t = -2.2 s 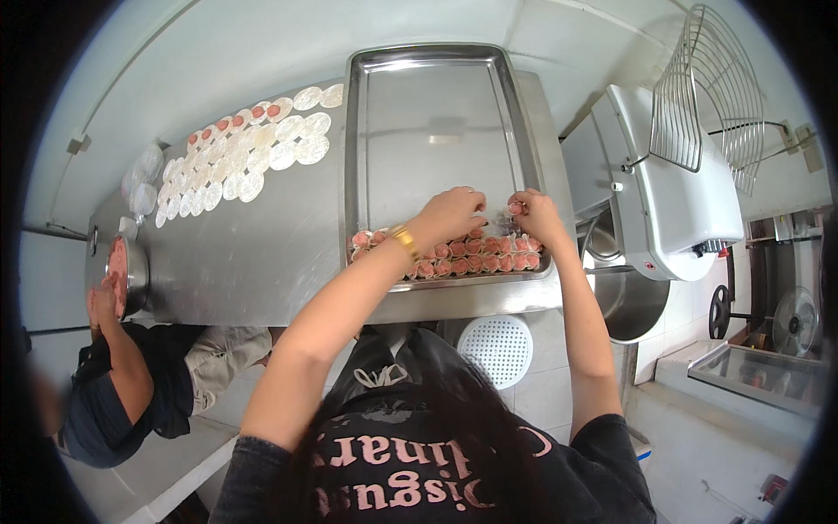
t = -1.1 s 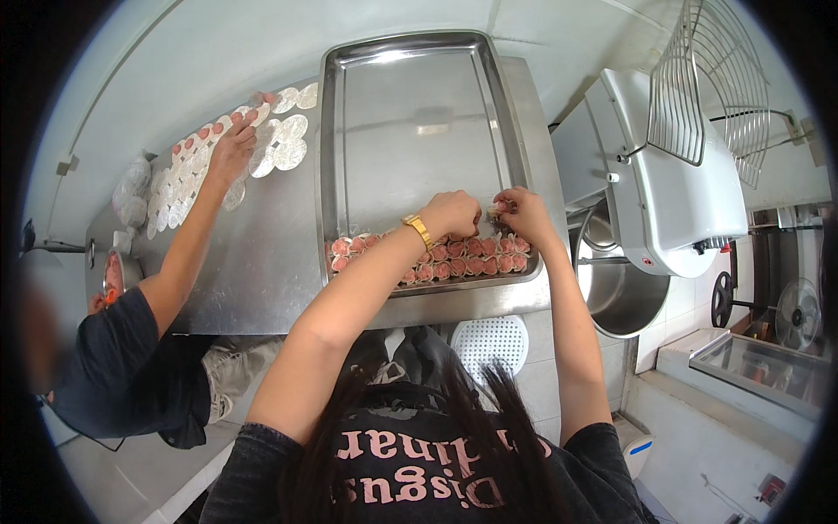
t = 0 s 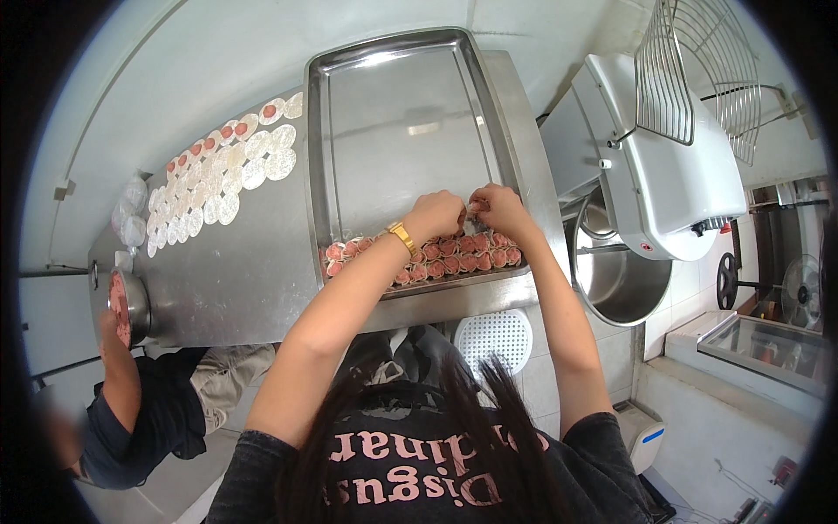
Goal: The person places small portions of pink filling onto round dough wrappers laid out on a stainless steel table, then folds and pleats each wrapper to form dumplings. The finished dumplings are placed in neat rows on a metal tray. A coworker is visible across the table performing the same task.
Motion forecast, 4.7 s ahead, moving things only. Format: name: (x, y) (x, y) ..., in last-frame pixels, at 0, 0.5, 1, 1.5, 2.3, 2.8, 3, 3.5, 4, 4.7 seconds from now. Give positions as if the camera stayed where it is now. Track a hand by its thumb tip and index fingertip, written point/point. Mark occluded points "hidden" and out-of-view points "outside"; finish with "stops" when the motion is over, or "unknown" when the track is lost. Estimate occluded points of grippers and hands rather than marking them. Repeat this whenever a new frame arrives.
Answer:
pleated dumpling with pink filling: (477, 208) (465, 222) (461, 231) (455, 231) (455, 232) (453, 231) (442, 237) stops
left hand: (452, 227)/(453, 223) (451, 227)/(447, 220) (365, 236)/(364, 223) (303, 290)/(304, 280) (297, 328)/(297, 321) (288, 336)/(286, 329) (284, 332)/(283, 326) (192, 219)/(195, 220) (182, 178)/(178, 181) (163, 179)/(168, 170)
right hand: (479, 209)/(474, 202) (471, 227)/(464, 221) (471, 226)/(459, 223) (482, 219)/(464, 214) (486, 216)/(471, 212) (485, 215)/(471, 213) (482, 213)/(464, 208) (449, 190)/(435, 181) (435, 238)/(439, 229) (415, 236)/(409, 222)

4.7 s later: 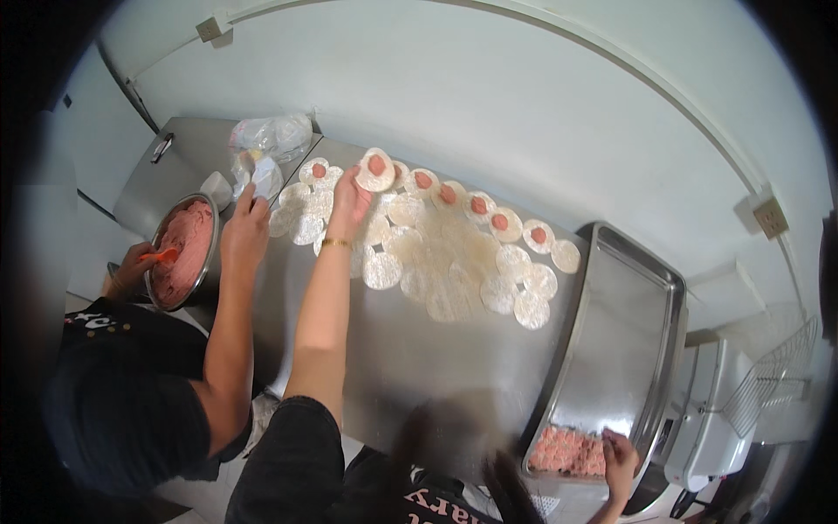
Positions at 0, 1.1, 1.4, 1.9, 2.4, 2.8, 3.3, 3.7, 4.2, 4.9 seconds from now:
round dumpling wrapper with pink filling: (376, 169) (460, 432) (464, 436) (471, 436) (470, 445) (473, 449) (472, 450) (472, 450) (474, 450) (483, 446)
left hand: (357, 167)/(367, 161) (444, 436)/(453, 424) (450, 441)/(456, 432) (454, 449)/(454, 442) (460, 454)/(460, 444) (469, 458)/(467, 444) (469, 460)/(463, 446) (471, 459)/(464, 447) (470, 459)/(467, 446) (476, 451)/(477, 438)
right hand: (604, 446)/(604, 433) (474, 436)/(472, 426) (474, 443)/(474, 434) (479, 450)/(483, 439) (477, 454)/(478, 441) (482, 457)/(480, 444) (483, 453)/(478, 443) (486, 456)/(480, 443) (486, 459)/(484, 444) (487, 454)/(489, 438)

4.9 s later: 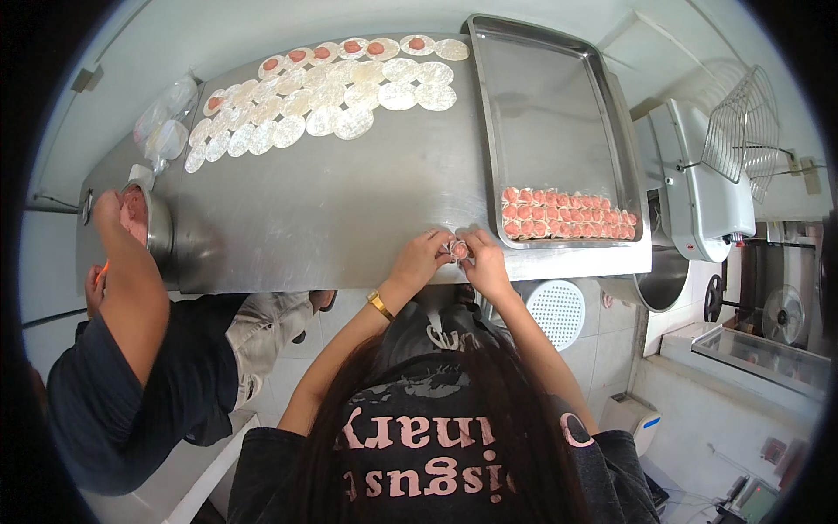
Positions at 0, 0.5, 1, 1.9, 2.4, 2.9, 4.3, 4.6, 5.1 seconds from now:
round dumpling wrapper with pink filling: (460, 249) (452, 246) (622, 189) (610, 202) (609, 203) (609, 202) hidden hidden hidden
round dumpling wrapper with pink filling: (416, 45) (416, 45) (416, 45) (416, 45) (416, 45) (416, 45) (439, 94) (445, 175) (415, 231)
left hand: (454, 254)/(448, 240) (429, 255)/(424, 240) (402, 265)/(400, 255) (408, 282)/(407, 275) (408, 281)/(407, 275) (399, 226)/(394, 223) (421, 105)/(426, 95) (433, 200)/(433, 188) (395, 238)/(391, 225)
right hand: (468, 256)/(460, 236) (457, 257)/(449, 234) (610, 194)/(609, 182) (603, 205)/(596, 201) (605, 203)/(595, 200) (608, 203)/(598, 199) (550, 165)/(537, 158) (467, 175)/(456, 176) (428, 215)/(424, 216)

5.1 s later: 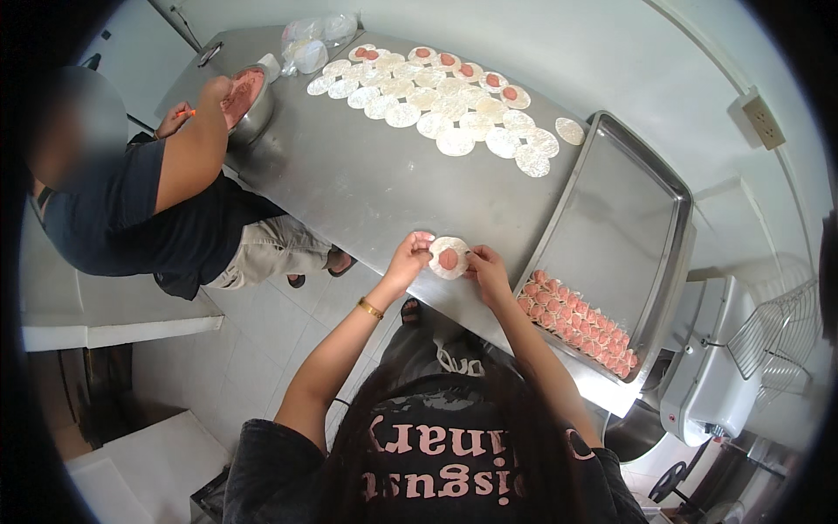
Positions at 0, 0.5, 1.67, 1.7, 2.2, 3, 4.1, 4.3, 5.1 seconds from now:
round dumpling wrapper with pink filling: (449, 258) (446, 266) (451, 266) (451, 267) (452, 273) (455, 277) (461, 275) (456, 276) (632, 326)
left hand: (430, 252)/(434, 241) (426, 267)/(436, 255) (440, 272)/(440, 266) (440, 273)/(440, 267) (449, 284)/(448, 268) (453, 289)/(448, 276) (446, 282)/(449, 267) (443, 281)/(448, 266) (409, 299)/(413, 288)
right hand: (467, 252)/(464, 251) (458, 281)/(457, 264) (458, 278)/(459, 264) (458, 279)/(460, 264) (467, 278)/(461, 263) (468, 286)/(465, 275) (468, 284)/(463, 267) (460, 285)/(457, 269) (632, 331)/(633, 322)

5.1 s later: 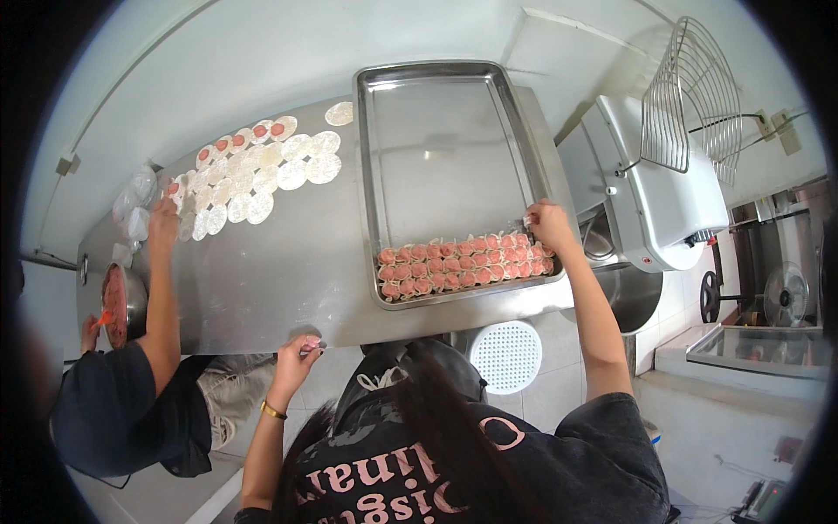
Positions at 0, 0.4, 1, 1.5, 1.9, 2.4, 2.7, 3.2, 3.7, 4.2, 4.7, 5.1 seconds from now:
round dumpling wrapper with pink filling: (530, 219) (530, 232) (533, 236) (532, 236) (534, 237) hidden hidden hidden hidden (534, 238) stops
round dumpling wrapper with pink filling: (280, 128) (280, 128) (280, 128) (280, 128) (280, 128) (280, 128) (280, 128) (295, 117) (288, 249) (323, 302) (320, 305) (304, 299)
left hand: (319, 352)/(315, 342) (344, 356)/(340, 344) (351, 359)/(348, 347) (350, 363)/(347, 352) (342, 359)/(341, 348) (276, 290)/(277, 281) (260, 316)/(260, 309) (255, 307)/(257, 300) (274, 255)/(292, 244) (302, 300)/(316, 296) (315, 312)/(317, 301) (303, 307)/(303, 306)
right hand: (534, 222)/(529, 214) (530, 233)/(525, 228) (537, 239)/(524, 233) (539, 233)/(526, 230) (542, 232)/(528, 229) (401, 142)/(398, 136) (315, 126)/(318, 121) (319, 111)/(317, 112) (317, 236)/(311, 231) (343, 293)/(341, 276) (336, 305)/(331, 298) (326, 297)/(324, 293)

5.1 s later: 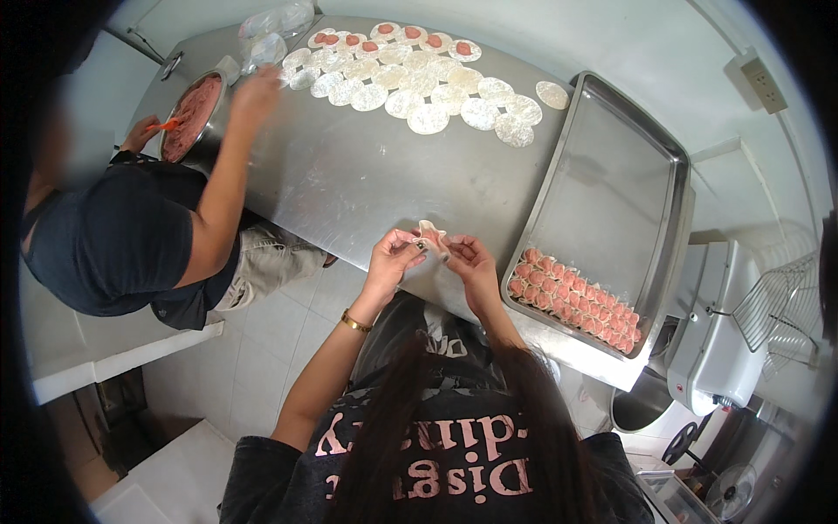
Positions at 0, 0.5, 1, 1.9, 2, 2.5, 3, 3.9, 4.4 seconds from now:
round dumpling wrapper with pink filling: (432, 240) (439, 249) (446, 262) (447, 263) (447, 263) (450, 261) (451, 260) (657, 303) (640, 314)
left hand: (418, 243)/(418, 241) (431, 261)/(433, 248) (445, 269)/(442, 253) (444, 273)/(439, 258) (447, 274)/(443, 259) (448, 270)/(442, 260) (445, 265)/(443, 254) (393, 272)/(393, 265) (418, 302)/(421, 296)
right hand: (450, 251)/(449, 244) (449, 265)/(450, 246) (461, 264)/(455, 251) (462, 268)/(455, 256) (460, 266)/(453, 252) (464, 264)/(459, 248) (465, 268)/(457, 250) (651, 306)/(648, 292) (635, 313)/(631, 304)

